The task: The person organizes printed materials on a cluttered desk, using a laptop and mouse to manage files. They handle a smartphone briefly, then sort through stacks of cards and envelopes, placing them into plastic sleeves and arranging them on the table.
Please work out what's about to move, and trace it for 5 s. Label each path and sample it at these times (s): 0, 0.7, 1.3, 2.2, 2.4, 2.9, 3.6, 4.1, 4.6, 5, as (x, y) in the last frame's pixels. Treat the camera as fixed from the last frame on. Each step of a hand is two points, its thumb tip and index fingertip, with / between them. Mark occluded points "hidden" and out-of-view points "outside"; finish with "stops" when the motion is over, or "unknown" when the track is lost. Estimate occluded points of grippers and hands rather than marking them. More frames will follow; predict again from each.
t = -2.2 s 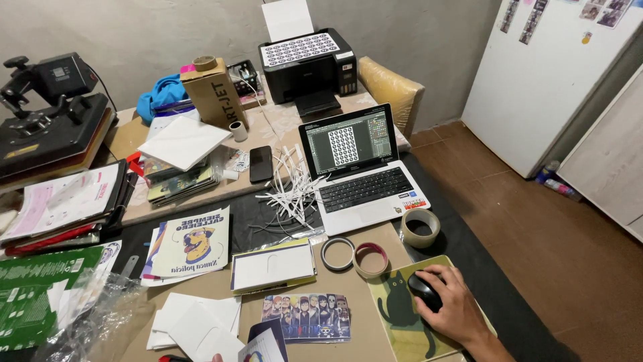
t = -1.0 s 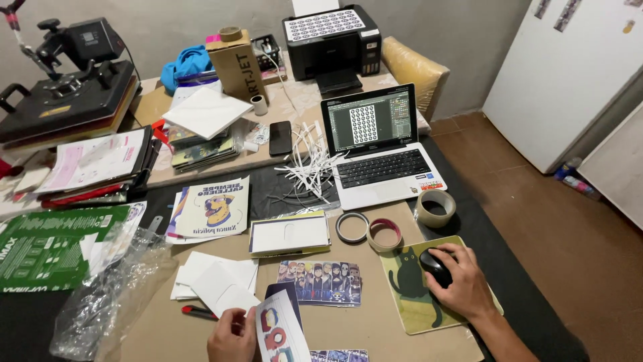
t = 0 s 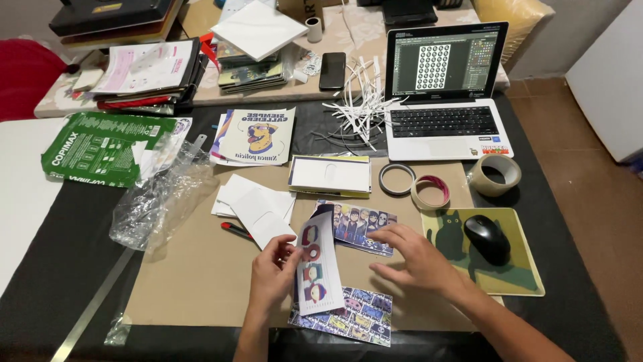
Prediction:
South Park printed sheets: (318, 261) (361, 216) (381, 201) (345, 154) (349, 155) (348, 155) (336, 154) (342, 189) (342, 181) hidden
white wallet blank: (260, 216) (263, 221) (263, 219) (360, 205) (356, 204) (356, 204) (353, 201) (341, 190) (341, 181) (346, 184)
left hand: (300, 251)/(297, 241) (281, 238)/(260, 234) (259, 223)/(251, 222) (338, 210)/(337, 205) (342, 212)/(332, 198) (342, 211)/(333, 190) (341, 209)/(332, 197) (332, 197)/(320, 191) (326, 187)/(314, 179) (329, 177)/(317, 171)
right hand: (373, 270)/(368, 236) (378, 211)/(375, 196) (398, 196)/(397, 173) (375, 200)/(378, 182) (374, 200)/(372, 186) (379, 193)/(370, 195) (379, 196)/(369, 195) (377, 202)/(370, 181) (380, 211)/(375, 178) (388, 199)/(381, 174)

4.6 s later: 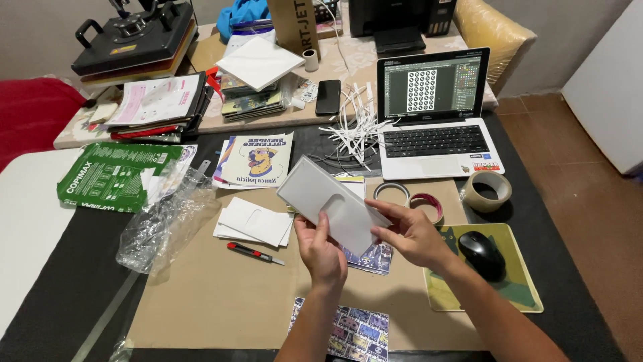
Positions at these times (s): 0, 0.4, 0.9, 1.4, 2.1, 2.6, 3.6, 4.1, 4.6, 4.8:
white wallet blank: (334, 206) (339, 209) (340, 214) (320, 185) (331, 195) stops
anime characters print: (370, 257) (370, 257) (370, 257) (370, 257) (353, 239) (341, 243) (310, 331) (294, 270) (307, 247) (334, 234)
colorful comic collage print: (346, 331) (346, 331) (346, 331) (346, 331) (346, 331) (346, 331) (346, 331) (342, 302) (354, 283) (360, 280)
white wallet blank: (255, 220) (255, 220) (255, 220) (255, 220) (255, 220) (245, 224) (210, 233) (221, 231) (319, 233) (328, 233)
left hand: (321, 212)/(309, 205) (322, 202)/(311, 197) (321, 210)/(311, 205) (306, 187)/(290, 187) (286, 207)/(259, 201) (268, 243)/(264, 239) (223, 261)/(221, 255) (270, 261)/(236, 248) (324, 246)/(321, 231) (329, 241)/(327, 225)
right hand: (374, 233)/(367, 201) (382, 221)/(374, 197) (381, 222)/(375, 198) (376, 254)/(375, 222) (379, 262)/(376, 231) (383, 232)/(380, 226) (357, 351)/(352, 312) (359, 265)/(353, 240) (362, 243)/(361, 217) (363, 241)/(360, 214)

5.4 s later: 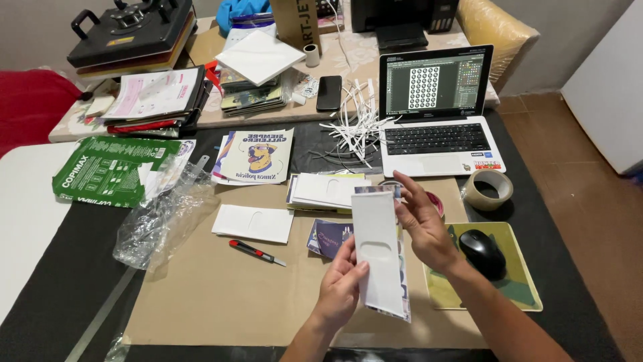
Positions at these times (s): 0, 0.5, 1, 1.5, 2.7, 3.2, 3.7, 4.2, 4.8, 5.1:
anime characters print: (387, 191) (371, 200) (377, 197) (377, 199) (358, 229) (352, 227) (354, 227) (357, 224) stops
colorful comic collage print: (404, 282) (413, 292) (410, 285) (409, 285) (397, 270) (396, 271) (398, 271) hidden hidden hidden
left hand: (364, 262)/(362, 233) (369, 256)/(366, 229) (370, 252)/(364, 237) (371, 250)/(365, 241) (369, 248)/(366, 244) (365, 244)/(361, 243) (367, 244)/(363, 242) (368, 244)/(366, 238) stops
right hand: (397, 207)/(393, 175) (385, 218)/(382, 195) (383, 219)/(385, 193) (380, 230)/(386, 198) (390, 225)/(396, 210) (391, 221)/(394, 202) (391, 220)/(398, 207) (392, 217)/(403, 203) (396, 214)/(404, 204) (396, 213)/(404, 202)

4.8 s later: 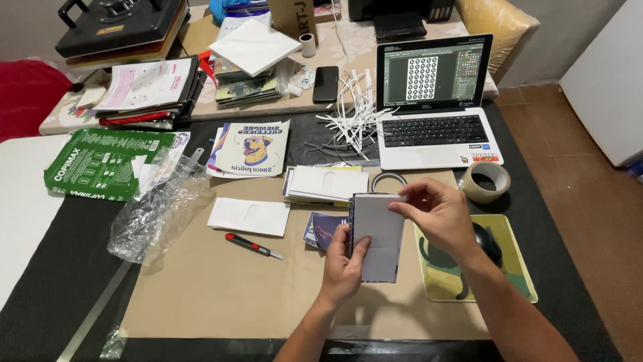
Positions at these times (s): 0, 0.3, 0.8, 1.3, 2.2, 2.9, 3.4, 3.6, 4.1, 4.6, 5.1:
anime characters print: (353, 216) (352, 215) (339, 208) (331, 203) (324, 204) (326, 202) (323, 202) (324, 202) hidden hidden hidden
colorful comic collage print: hidden hidden (373, 274) (388, 262) hidden (381, 260) (346, 228) (337, 219) (317, 201) (327, 202) (327, 202)
white wallet blank: (377, 238) (378, 237) (366, 227) (373, 213) (366, 205) (363, 213) (359, 212) (360, 212) (319, 186) (326, 187) (326, 187)
dark purple print: (325, 229) (325, 229) (325, 229) (325, 229) (325, 229) (325, 229) (325, 229) (325, 229) (325, 229) (325, 229) (361, 240)
blue Simpsons print: (307, 234) (307, 234) (307, 234) (307, 234) (307, 234) (307, 234) (307, 234) (307, 234) (307, 234) (307, 234) (338, 254)
left hand: (366, 238)/(363, 234) (367, 238)/(364, 233) (360, 224)/(359, 218) (355, 217)/(354, 207) (353, 216)/(346, 206) (361, 220)/(353, 212) (357, 217)/(354, 213) (357, 217)/(353, 218) (318, 190)/(312, 195) (320, 205)/(306, 207) (330, 249)/(319, 210)
right hand: (391, 207)/(399, 197) (392, 206)/(399, 196) (392, 206)/(397, 191) (382, 210)/(383, 194) (378, 216)/(376, 190) (381, 214)/(379, 191) (380, 212)/(377, 189) (380, 210)/(378, 187) (383, 221)/(382, 191) (376, 241)/(373, 211) (383, 229)/(371, 207)

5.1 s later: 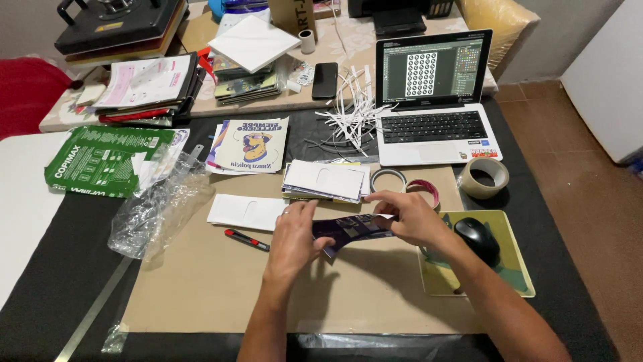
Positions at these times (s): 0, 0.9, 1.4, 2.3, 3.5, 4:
dark purple print: (352, 228) (340, 214) (341, 265) (342, 278) (316, 210) (319, 210)
blue Simpsons print: (335, 248) (377, 203) (384, 183) (328, 253) (319, 247) (316, 239)
left hand: (327, 244)/(316, 205) (322, 217)/(312, 215) (339, 275)/(311, 274) (296, 269)/(292, 260) (305, 232)/(293, 229) (300, 221)/(289, 220)
right hand: (379, 224)/(367, 202) (391, 195)/(400, 160) (409, 178)/(408, 163) (381, 274)/(382, 260) (360, 248)/(337, 228) (359, 253)/(339, 226)

